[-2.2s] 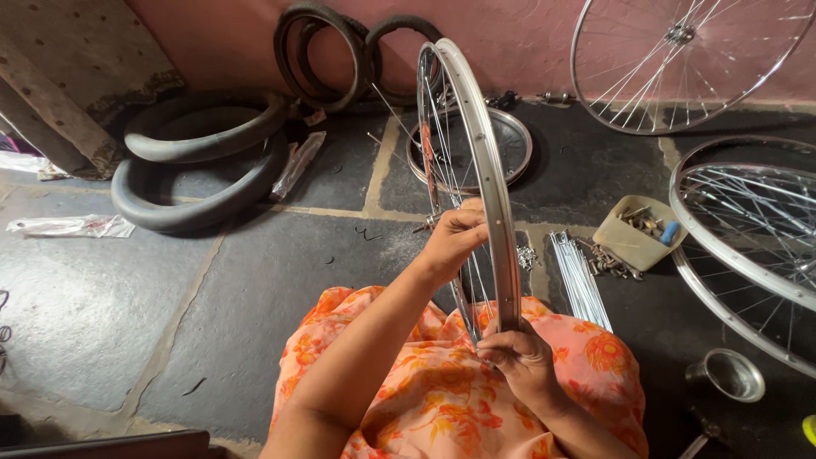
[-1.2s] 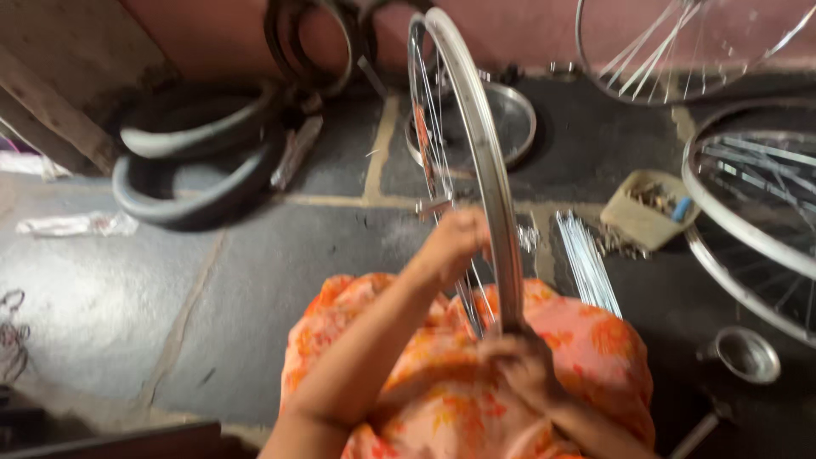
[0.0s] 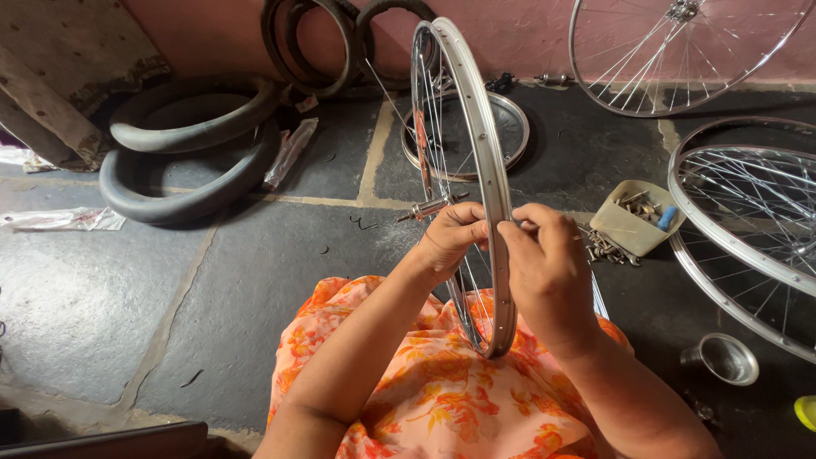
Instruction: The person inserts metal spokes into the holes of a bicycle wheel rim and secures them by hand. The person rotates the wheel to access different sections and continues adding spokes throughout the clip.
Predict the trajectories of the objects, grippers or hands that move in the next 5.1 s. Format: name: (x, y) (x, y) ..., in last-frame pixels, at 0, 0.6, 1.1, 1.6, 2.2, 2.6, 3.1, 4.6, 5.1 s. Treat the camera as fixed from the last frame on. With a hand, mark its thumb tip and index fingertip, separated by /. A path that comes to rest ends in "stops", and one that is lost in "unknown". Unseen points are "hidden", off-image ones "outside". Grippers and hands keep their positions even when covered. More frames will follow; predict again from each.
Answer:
right hand: (510, 237)/(502, 222) (503, 232)/(501, 222) (500, 231)/(497, 216) (496, 224)/(499, 212) (515, 227)/(521, 221) (498, 227)/(502, 218) (492, 231)/(492, 216) (499, 329)/(521, 302) (498, 330)/(521, 303)

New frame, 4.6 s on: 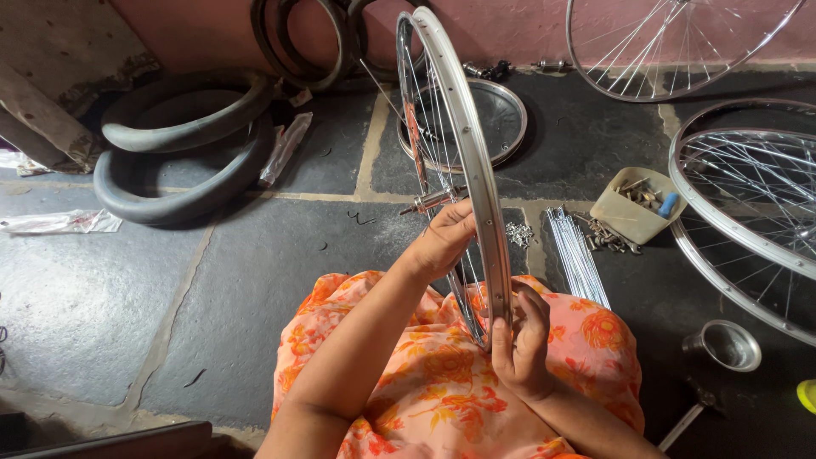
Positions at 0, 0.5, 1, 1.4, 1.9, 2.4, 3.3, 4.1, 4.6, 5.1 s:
partly spoked silver bicycle wheel with orange label: (455, 179) (455, 178) (455, 178) (453, 178) (452, 177) (452, 176) (405, 159) (423, 156) (433, 157) (420, 159)
left hand: (484, 215)/(497, 218) (484, 217)/(493, 220) (483, 219)/(493, 213) (483, 218)/(500, 201) (480, 218)/(490, 216) (471, 201)/(490, 185) (320, 236)/(336, 179) (341, 246)/(364, 194) (335, 248)/(368, 196) (336, 239)/(356, 187)
right hand: (501, 321)/(523, 294) (501, 322)/(523, 295) (497, 324)/(524, 293) (494, 324)/(521, 295) (493, 325)/(520, 295) (488, 316)/(515, 283) (437, 199)/(439, 165) (418, 172)/(420, 172) (431, 179)/(421, 168) (470, 179)/(470, 174)

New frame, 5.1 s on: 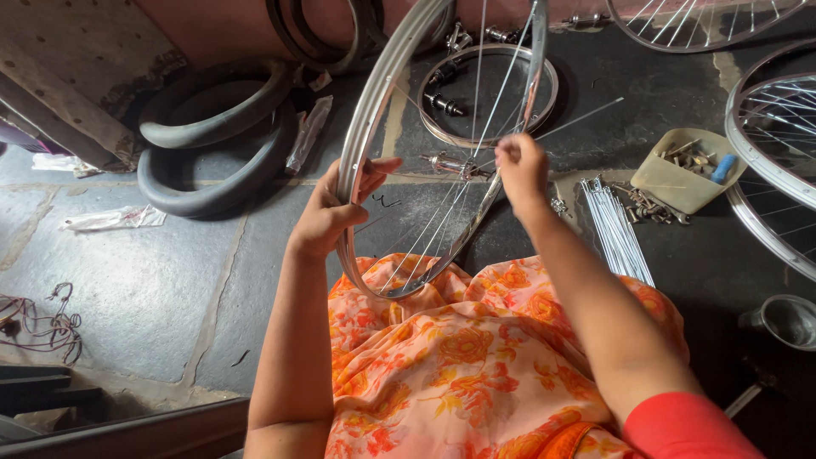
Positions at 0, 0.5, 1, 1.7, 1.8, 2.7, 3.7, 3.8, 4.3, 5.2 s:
partly spoked silver bicycle wheel with orange label: (442, 134) (451, 134) (459, 132) (471, 132) (472, 132) (468, 135) (452, 134) stops
left hand: (360, 223)/(376, 168) (367, 228)/(387, 175) (376, 227)/(397, 175) (384, 230)/(413, 165) (386, 230)/(415, 165) (381, 222)/(402, 165) (362, 207)/(376, 158) (360, 210)/(375, 159) (365, 214)/(380, 159) (367, 210)/(383, 159)
right hand: (498, 152)/(498, 147) (462, 155)/(474, 118) (451, 160)/(448, 150) (452, 160)/(443, 156) (448, 164)/(438, 156) (418, 189)/(460, 174) (469, 196)/(460, 176) (469, 194)/(469, 185) (469, 193)/(468, 197) (483, 208)/(476, 197)

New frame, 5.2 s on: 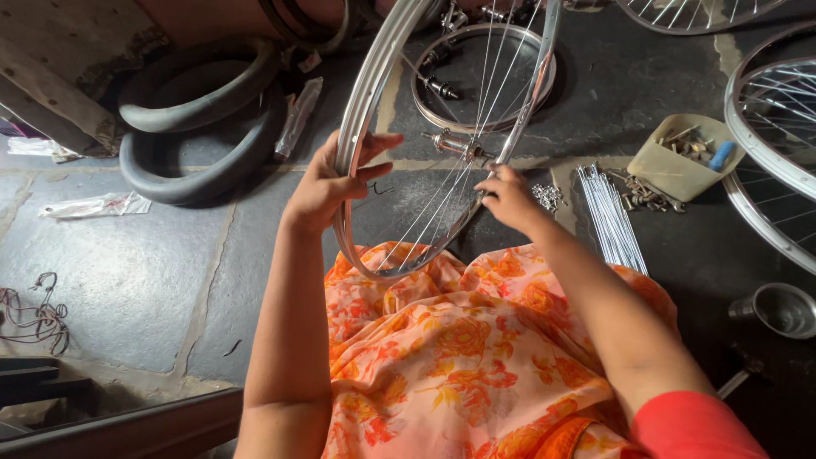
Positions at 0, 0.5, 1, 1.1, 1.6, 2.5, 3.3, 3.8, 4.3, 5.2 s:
partly spoked silver bicycle wheel with orange label: (447, 119) (456, 104) (460, 112) (459, 114) (473, 114) (456, 122) (453, 116) (456, 102) (465, 119) (494, 135)
left hand: (358, 197)/(374, 143) (373, 164)/(392, 103) (379, 195)/(396, 142) (384, 195)/(400, 141) (392, 214)/(416, 156) (450, 153)/(447, 109) (422, 187)/(436, 155) (431, 184)/(442, 160) (484, 138)/(482, 117) (525, 170)/(530, 176)
right hand: (477, 194)/(470, 183) (452, 196)/(441, 191) (459, 121)/(443, 91) (454, 122)/(435, 97) (467, 106)/(481, 104) (453, 139)/(447, 124) (562, 205)/(564, 197) (565, 184)/(570, 185) (542, 203)/(540, 204) (503, 297)/(505, 289)

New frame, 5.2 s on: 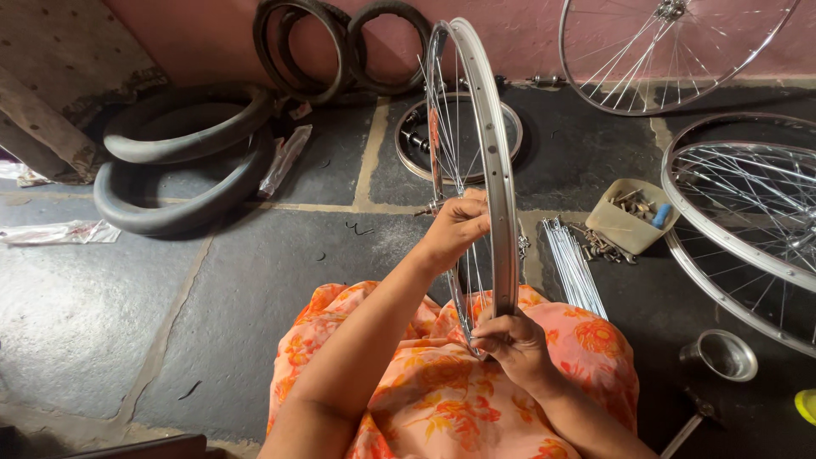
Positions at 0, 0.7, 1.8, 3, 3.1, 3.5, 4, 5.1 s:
right hand: (477, 342)/(480, 334) (519, 334)/(517, 326) (500, 228)/(498, 219) (505, 323)/(528, 290) (500, 327)/(521, 293) (492, 333)/(515, 297) stops

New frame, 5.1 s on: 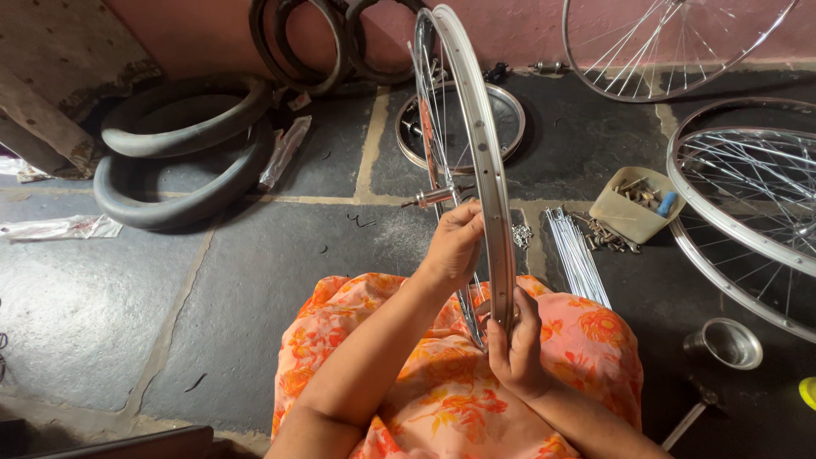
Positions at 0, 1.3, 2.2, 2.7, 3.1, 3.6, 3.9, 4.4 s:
left hand: (487, 214)/(495, 217) (492, 211)/(502, 209) (496, 217)/(510, 204) (495, 213)/(508, 202) (492, 214)/(506, 205) stops
right hand: (492, 323)/(517, 289) (488, 322)/(512, 285) (505, 219)/(507, 210) (505, 221)/(507, 214) (502, 227)/(502, 216) (498, 230)/(496, 213) (503, 307)/(536, 270) (481, 337)/(500, 296)

